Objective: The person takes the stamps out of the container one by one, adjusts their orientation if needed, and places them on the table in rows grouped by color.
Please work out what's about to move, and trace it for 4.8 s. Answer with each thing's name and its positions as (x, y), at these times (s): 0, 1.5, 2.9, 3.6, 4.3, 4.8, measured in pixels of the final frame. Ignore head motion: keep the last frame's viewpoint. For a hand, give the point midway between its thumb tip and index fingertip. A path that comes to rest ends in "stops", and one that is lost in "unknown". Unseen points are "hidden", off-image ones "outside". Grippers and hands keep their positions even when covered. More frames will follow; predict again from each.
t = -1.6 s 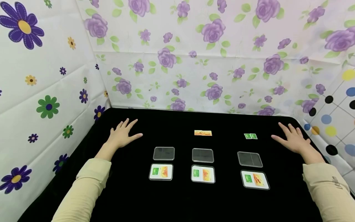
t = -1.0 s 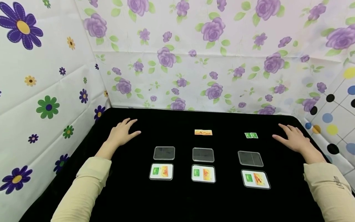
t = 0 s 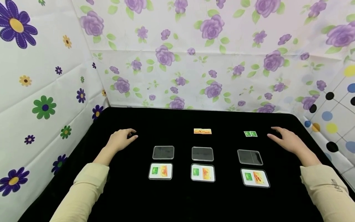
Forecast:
left hand: (136, 133) (148, 151) (151, 169) stops
right hand: (265, 131) (246, 134) (195, 160) (171, 166) (157, 167) (150, 169)

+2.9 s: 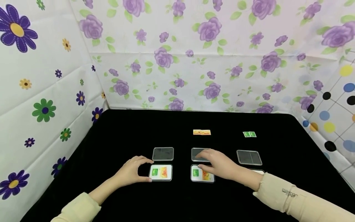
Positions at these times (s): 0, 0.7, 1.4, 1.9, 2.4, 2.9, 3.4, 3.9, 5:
green stamp: (155, 172) (155, 172) (155, 172) (155, 172) (155, 172) (155, 171) (155, 170) (163, 167) (201, 146)
right hand: (194, 160) (171, 167) (157, 168) (150, 170) (153, 169) (154, 170) (154, 170) (160, 166) (198, 146)

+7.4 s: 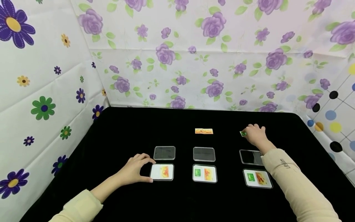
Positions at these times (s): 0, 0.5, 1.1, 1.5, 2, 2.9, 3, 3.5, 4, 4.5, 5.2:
right hand: (239, 134) (239, 133) (238, 133) (233, 133) (224, 133) (197, 145) (194, 148) (178, 161) (168, 165) (163, 170) (164, 170)

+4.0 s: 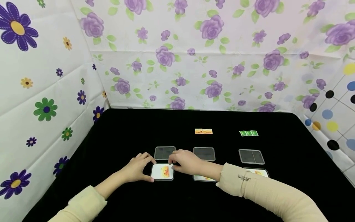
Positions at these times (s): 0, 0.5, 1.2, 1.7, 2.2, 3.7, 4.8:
orange and yellow stamp: (165, 171) (165, 171) (166, 171) (165, 171) (166, 172) (172, 161) (187, 136)
right hand: (169, 165) (163, 170) (164, 170) (165, 169) (166, 168) (173, 158) (187, 135)

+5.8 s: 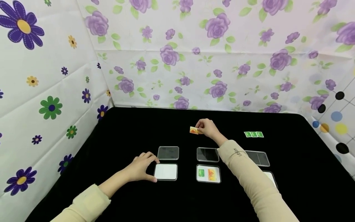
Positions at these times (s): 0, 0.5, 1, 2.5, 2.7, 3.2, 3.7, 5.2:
left hand: (157, 170) (157, 170) (157, 170) (157, 170) (156, 170) (157, 169) (157, 170) (181, 164)
right hand: (195, 128) (194, 128) (194, 127) (197, 129) (197, 129) (199, 131) (201, 133) (206, 146)

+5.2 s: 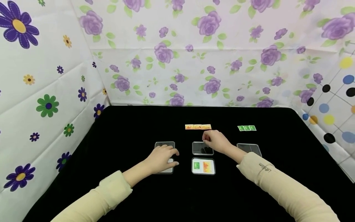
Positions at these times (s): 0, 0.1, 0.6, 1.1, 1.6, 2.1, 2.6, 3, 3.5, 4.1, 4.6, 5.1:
green stamp: (196, 165) (196, 165) (196, 165) (196, 165) (196, 165) (196, 165) (197, 165) (197, 165) (198, 164) (204, 157) (213, 149) (222, 139)
left hand: (177, 158) (180, 158) (187, 157) (191, 160) (192, 165) stops
right hand: (200, 140) (201, 142) (203, 147) (199, 155) (197, 162) (196, 163) (197, 163) (197, 162) (200, 161) (205, 155) (214, 147) (223, 137)

